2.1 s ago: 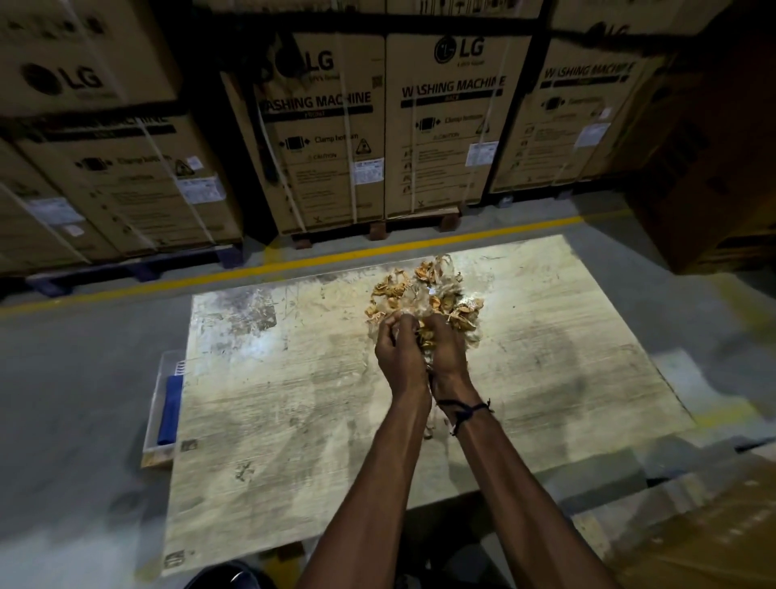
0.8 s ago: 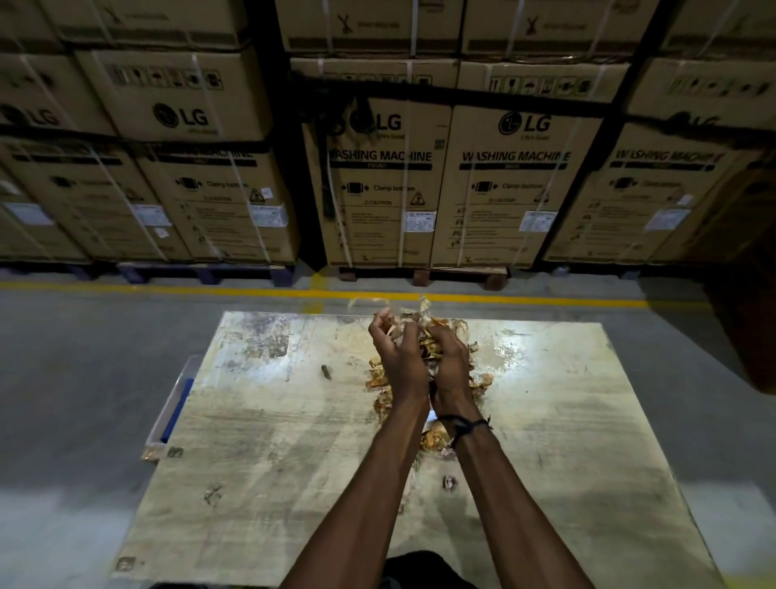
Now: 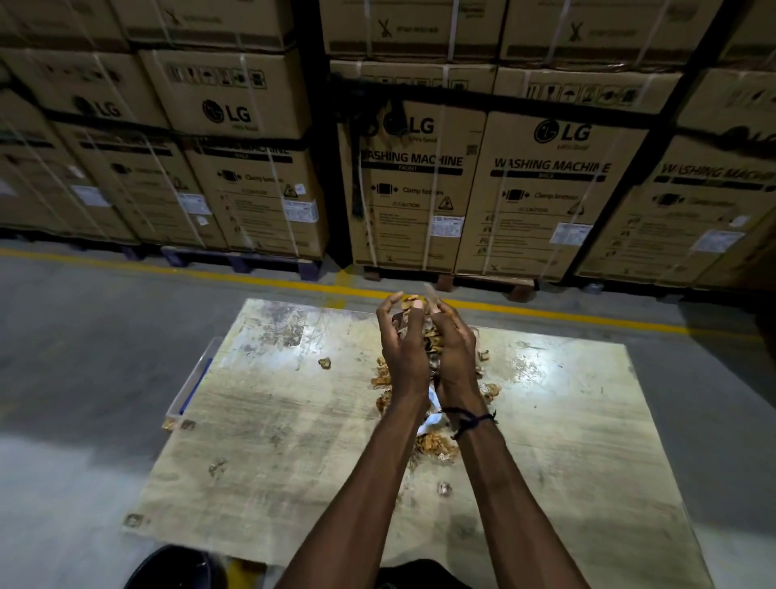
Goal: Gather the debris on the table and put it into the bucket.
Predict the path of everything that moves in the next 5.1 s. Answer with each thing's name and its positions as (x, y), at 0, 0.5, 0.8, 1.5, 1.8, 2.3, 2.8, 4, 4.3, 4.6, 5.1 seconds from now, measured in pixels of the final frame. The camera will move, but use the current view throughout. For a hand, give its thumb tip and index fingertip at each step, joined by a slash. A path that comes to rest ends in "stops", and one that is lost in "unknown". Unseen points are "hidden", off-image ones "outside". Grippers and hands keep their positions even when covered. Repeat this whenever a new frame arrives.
handful of brown debris scraps: (422, 329) (380, 363) (300, 410) outside outside outside outside outside stops
left hand: (418, 305)/(412, 301) (369, 333)/(376, 344) (286, 386)/(288, 392) outside outside outside outside/(68, 588) outside/(59, 587) outside outside outside
right hand: (432, 312)/(426, 297) (380, 337)/(371, 331) (298, 387)/(289, 379) outside outside outside outside (91, 587)/(104, 581) outside outside outside

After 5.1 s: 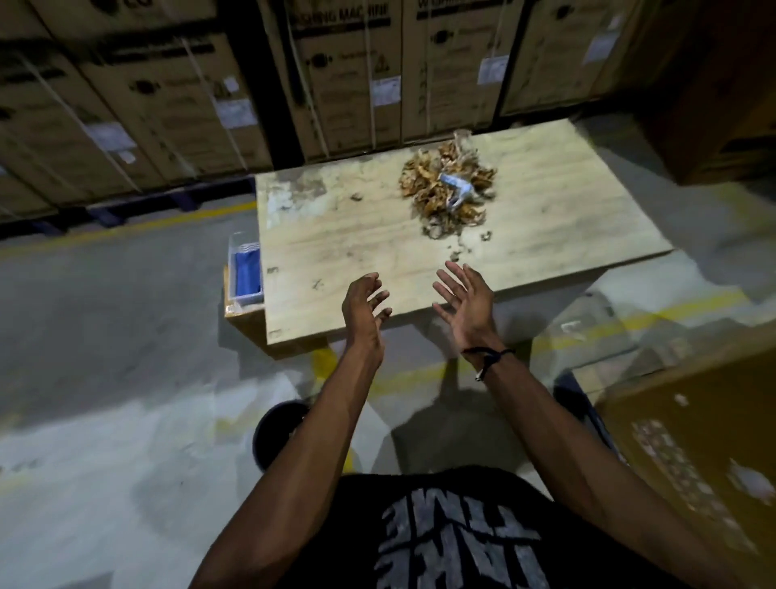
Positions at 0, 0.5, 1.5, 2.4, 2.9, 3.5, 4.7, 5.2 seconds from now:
handful of debris with blue-white wrapper: (451, 209) (451, 209) (450, 202) (457, 223) (468, 231) (467, 235) (468, 230) (458, 227)
left hand: (371, 281)/(380, 278) (420, 216)/(425, 216) (460, 221)/(448, 212) (460, 219)/(449, 212) (467, 215)/(461, 199) (457, 226)/(448, 211) (465, 221)/(461, 213) (449, 213)/(453, 217)
right hand: (462, 269)/(442, 264) (485, 212)/(477, 212) (458, 218)/(452, 212) (464, 216)/(461, 211) (487, 229)/(488, 225) (490, 210)/(496, 202) (476, 225)/(483, 227) (466, 213)/(460, 216)

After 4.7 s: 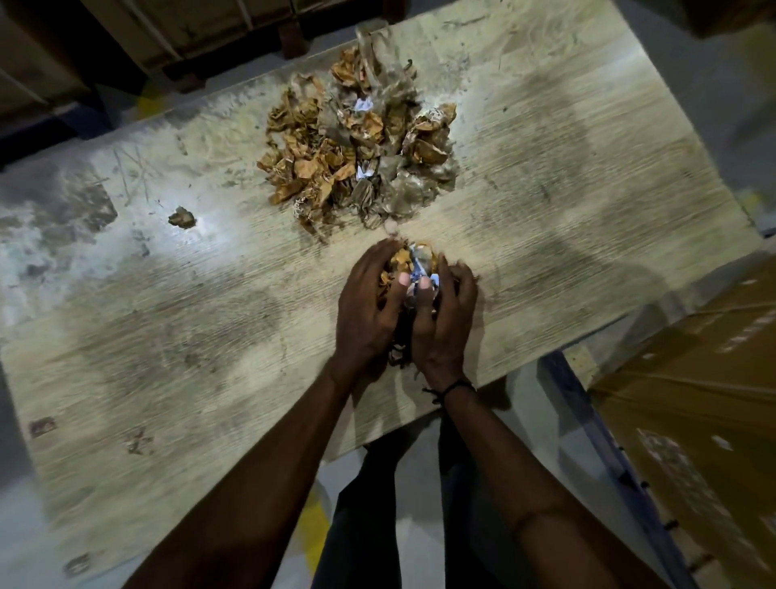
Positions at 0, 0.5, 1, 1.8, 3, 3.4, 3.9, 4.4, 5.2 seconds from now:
handful of debris with blue-white wrapper: (411, 282) (391, 280) (350, 249) hidden hidden outside outside outside (221, 514)
left hand: (402, 270)/(395, 242) (369, 256)/(380, 247) (333, 193)/(339, 214) unknown
right hand: (427, 278)/(440, 259) (403, 252)/(393, 244) (344, 189)/(342, 222) unknown

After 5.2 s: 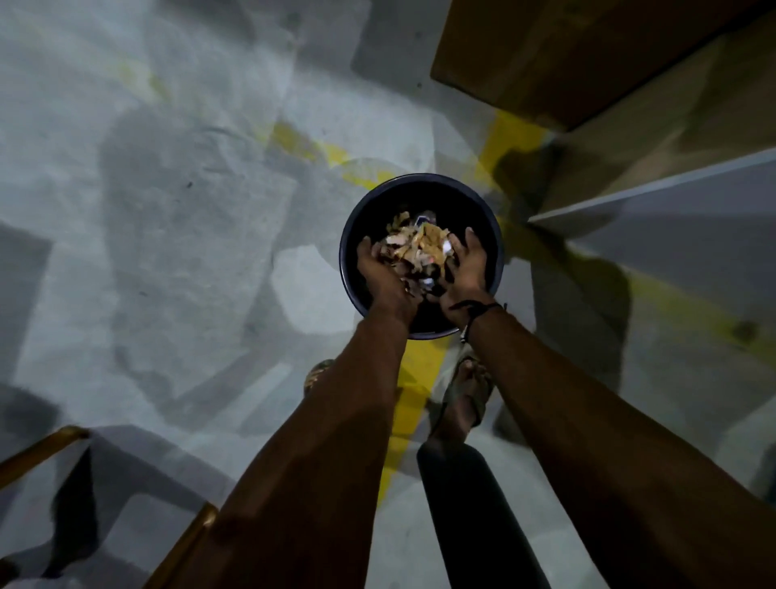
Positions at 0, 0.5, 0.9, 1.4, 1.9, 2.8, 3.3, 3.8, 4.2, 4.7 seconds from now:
handful of debris with blue-white wrapper: (420, 249) (422, 264) stops
right hand: (460, 229)/(444, 236) (556, 220)/(499, 224) unknown

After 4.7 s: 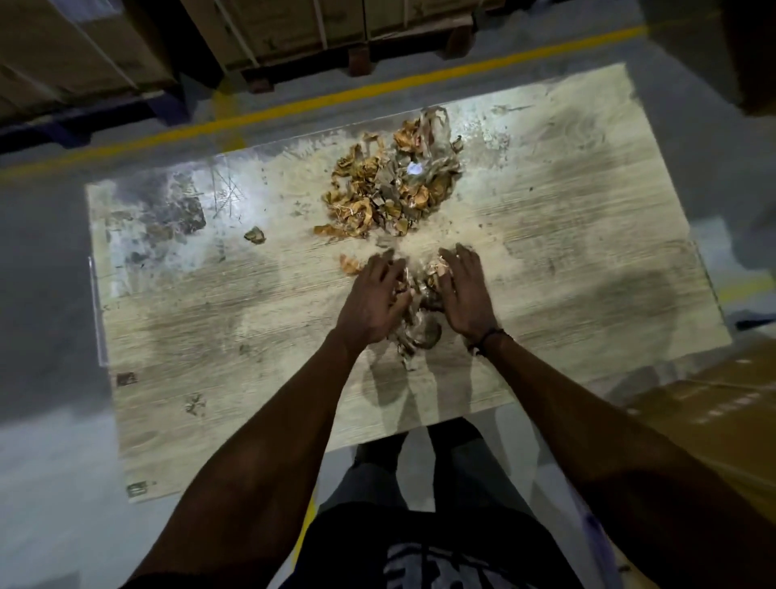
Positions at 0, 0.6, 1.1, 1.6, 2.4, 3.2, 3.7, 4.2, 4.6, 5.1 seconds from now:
handful of debris with clear plastic scraps: (416, 299) (408, 328) (411, 337) (411, 328) (408, 336) (414, 318) (405, 321) (383, 309) (298, 292) (94, 448)
left hand: (410, 290)/(400, 261) (378, 299)/(365, 272) (370, 318)/(352, 293) (404, 329)/(373, 308) (407, 290)/(405, 267) (401, 316)/(396, 293) (391, 299)/(399, 288) (376, 272)/(384, 276) (299, 231)/(288, 240) (53, 382)/(41, 389)
right hand: (444, 271)/(442, 256) (461, 299)/(465, 280) (462, 310)/(466, 288) (437, 307)/(435, 284) (428, 315)/(442, 291) (435, 317)/(436, 298) (418, 299)/(408, 287) (394, 271)/(385, 269) (298, 235)/(297, 233) (70, 373)/(55, 410)

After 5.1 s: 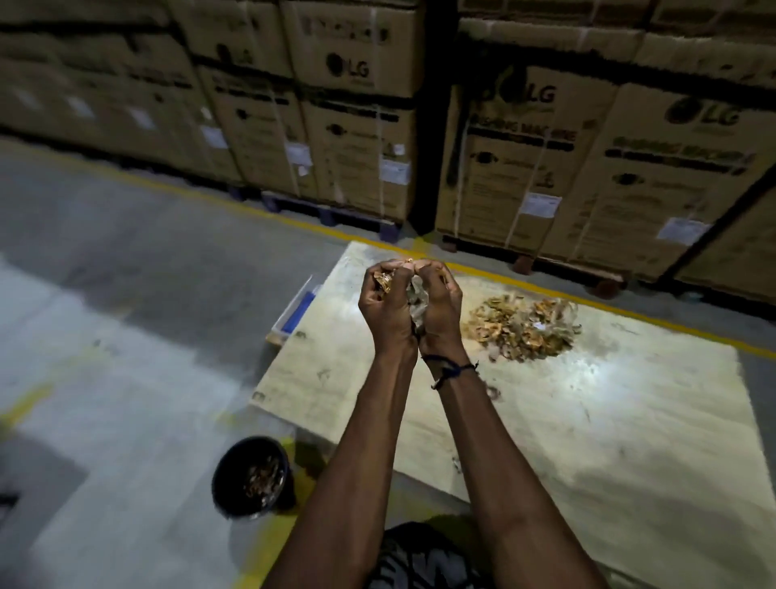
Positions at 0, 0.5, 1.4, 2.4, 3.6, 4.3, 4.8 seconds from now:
handful of debris with clear plastic scraps: (410, 293) (198, 413) (36, 509) (232, 466) (238, 479) stops
left hand: (412, 269)/(403, 271) (209, 382)/(199, 387) (53, 486)/(37, 491) (231, 454)/(235, 460) (164, 448)/(178, 448) (120, 437)/(128, 446) (272, 458)/(283, 466)
right hand: (414, 271)/(412, 275) (200, 382)/(201, 384) (55, 482)/(38, 492) (238, 458)/(239, 457) (208, 437)/(217, 437) (189, 489)/(207, 471) (376, 549)/(383, 516)

